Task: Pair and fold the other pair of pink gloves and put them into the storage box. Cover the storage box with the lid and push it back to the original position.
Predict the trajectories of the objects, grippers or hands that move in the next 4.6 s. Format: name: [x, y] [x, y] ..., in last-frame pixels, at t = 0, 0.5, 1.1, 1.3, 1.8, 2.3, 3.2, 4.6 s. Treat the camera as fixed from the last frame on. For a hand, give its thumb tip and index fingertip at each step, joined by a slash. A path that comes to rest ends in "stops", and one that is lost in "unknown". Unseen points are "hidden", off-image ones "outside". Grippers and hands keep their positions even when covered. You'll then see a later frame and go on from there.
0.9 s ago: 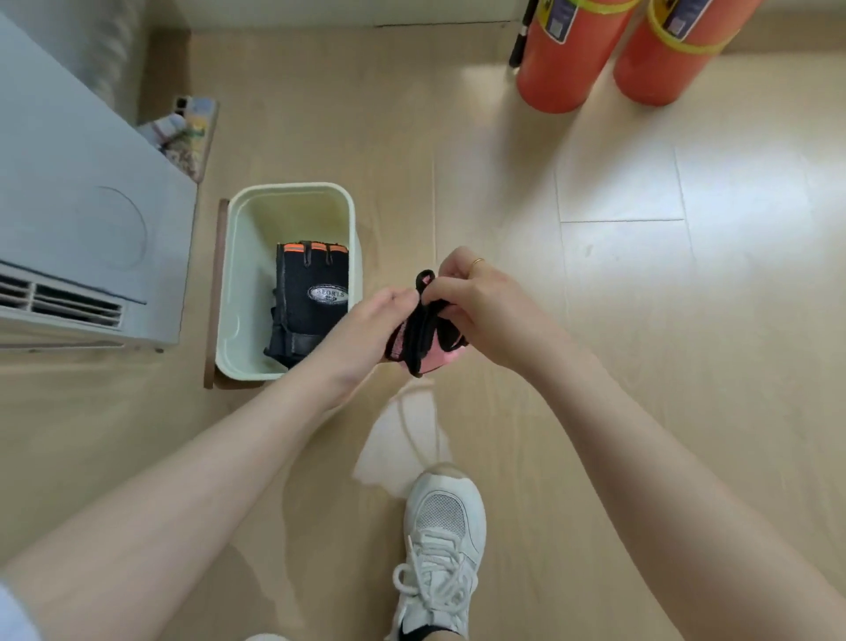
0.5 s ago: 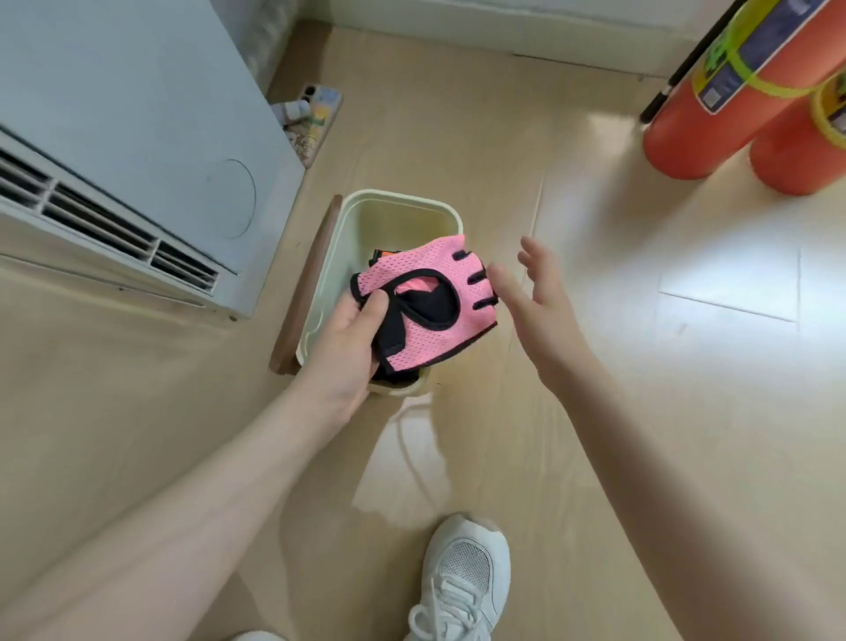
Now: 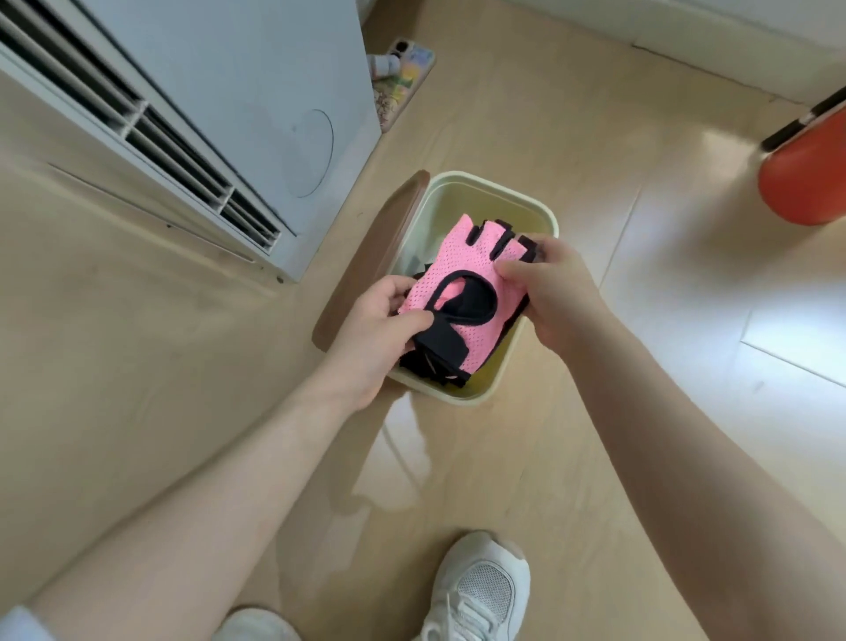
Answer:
pink and black fingerless gloves: [467, 299] [454, 301] [441, 299] [450, 302] [454, 303] [444, 294] [437, 287] hidden
brown box lid: [370, 258] [370, 258] [389, 235] [390, 232] [408, 216] [331, 288] [323, 286] [458, 298]
left hand: [436, 318]/[438, 291] [443, 336]/[434, 314] [381, 281]/[371, 264] [378, 271]/[370, 255] [389, 239]/[381, 229] [396, 295]/[356, 265] [264, 329]/[264, 328] [376, 310]/[361, 286]
right hand: [496, 269]/[499, 243] [491, 304]/[485, 268] [469, 297]/[459, 291] [491, 298]/[475, 299] [484, 281]/[474, 271] [444, 284]/[442, 258] [409, 285]/[406, 272] [533, 231]/[548, 189]

